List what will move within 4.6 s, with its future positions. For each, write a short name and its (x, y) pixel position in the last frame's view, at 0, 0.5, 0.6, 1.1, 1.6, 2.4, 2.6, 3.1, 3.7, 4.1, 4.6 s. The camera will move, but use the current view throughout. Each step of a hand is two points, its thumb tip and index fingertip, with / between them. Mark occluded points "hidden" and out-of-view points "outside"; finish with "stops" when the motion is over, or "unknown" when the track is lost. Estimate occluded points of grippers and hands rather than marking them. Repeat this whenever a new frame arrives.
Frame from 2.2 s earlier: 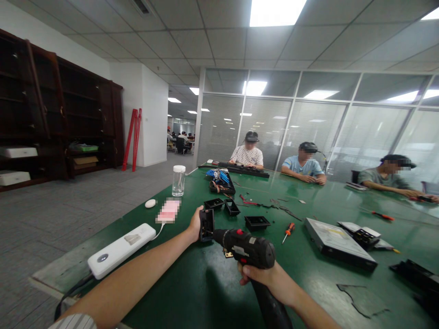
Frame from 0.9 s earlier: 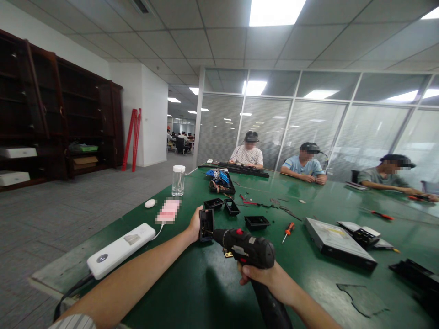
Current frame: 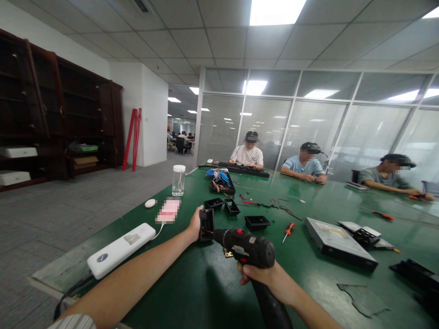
right hand: (246, 270)/(239, 258) (247, 269)/(240, 264) (248, 268)/(241, 262) (246, 274)/(235, 265) (251, 288)/(237, 276) (248, 289)/(234, 273) (248, 289)/(234, 274) (249, 290)/(235, 276) (249, 288)/(237, 278) (248, 288)/(239, 278) (248, 286)/(238, 274)

